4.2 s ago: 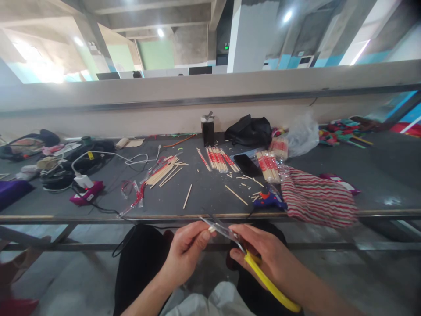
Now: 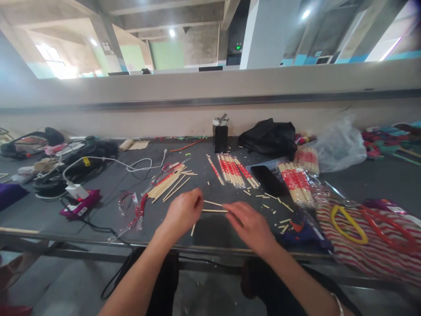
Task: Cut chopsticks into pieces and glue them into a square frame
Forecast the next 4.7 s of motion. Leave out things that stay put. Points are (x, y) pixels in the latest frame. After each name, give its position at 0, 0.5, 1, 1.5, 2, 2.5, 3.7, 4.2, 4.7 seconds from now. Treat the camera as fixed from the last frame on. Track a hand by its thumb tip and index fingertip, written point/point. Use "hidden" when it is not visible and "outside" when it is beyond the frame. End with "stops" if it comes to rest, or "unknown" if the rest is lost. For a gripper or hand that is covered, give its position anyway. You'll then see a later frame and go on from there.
short cut chopstick piece: (194, 226) (196, 218) (198, 217) (198, 218) (199, 218) (198, 218) stops
short cut chopstick piece: (263, 224) (263, 224) (263, 224) (263, 224) (256, 222) (251, 220) (247, 227) stops
left hand: (202, 202)/(205, 206) (198, 213)/(199, 210) (200, 212)/(202, 208) (201, 209)/(202, 205) (201, 210)/(202, 204) (202, 209)/(202, 205) (201, 213)/(202, 206) (181, 194)/(182, 190) (178, 192)/(176, 193)
right hand: (228, 216)/(220, 210) (227, 208)/(225, 211) (225, 208)/(222, 210) (224, 206)/(221, 209) (243, 203)/(238, 201) (253, 218)/(258, 226) (246, 218)/(250, 227) (255, 205)/(258, 213) (256, 203)/(255, 204)

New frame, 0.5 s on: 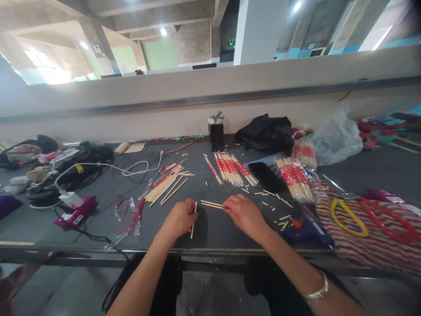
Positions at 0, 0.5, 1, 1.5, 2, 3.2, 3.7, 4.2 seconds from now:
short cut chopstick piece: (261, 224) (261, 224) (261, 224) (255, 221) (250, 219) (246, 226) stops
left hand: (196, 215)/(198, 212) (199, 214)/(200, 209) (200, 211)/(201, 206) (200, 211)/(201, 205) (200, 211)/(201, 206) (199, 214)/(201, 207) (179, 196)/(180, 192) (175, 194)/(174, 195)
right hand: (226, 208)/(224, 211) (223, 208)/(220, 210) (223, 206)/(219, 209) (242, 202)/(237, 200) (252, 217)/(257, 224) (246, 217)/(250, 226) (254, 204)/(257, 211) (254, 202)/(254, 202)

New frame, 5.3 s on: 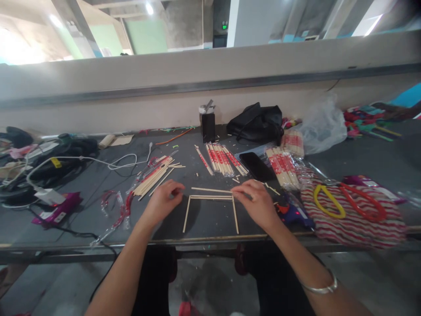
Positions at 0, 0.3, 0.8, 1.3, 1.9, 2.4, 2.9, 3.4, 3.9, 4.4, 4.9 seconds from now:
left hand: (181, 193)/(186, 191) (182, 196)/(187, 196) (184, 197)/(189, 198) stops
right hand: (234, 192)/(231, 192) (230, 195)/(227, 196) (228, 196)/(224, 197) (227, 197)/(224, 197) (242, 197)/(237, 196) (239, 200)/(234, 201) stops

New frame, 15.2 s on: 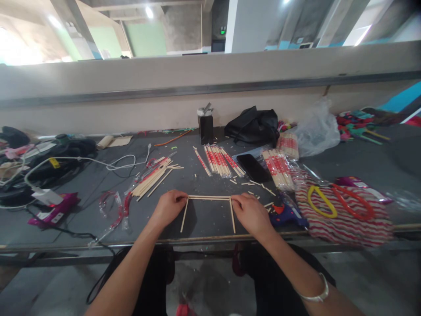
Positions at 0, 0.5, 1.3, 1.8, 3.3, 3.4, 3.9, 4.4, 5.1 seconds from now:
long wooden chopstick: (209, 197) (209, 196) (215, 184) stops
left hand: (184, 199)/(189, 198) (184, 199)/(189, 198) (184, 196)/(185, 188) (187, 203)/(188, 197) stops
right hand: (235, 200)/(231, 200) (235, 200)/(231, 201) (237, 189)/(237, 193) (238, 191)/(238, 191) (224, 199)/(221, 201) (223, 197)/(220, 201) (221, 198)/(220, 202) (221, 200)/(217, 202) (220, 202)/(215, 202)

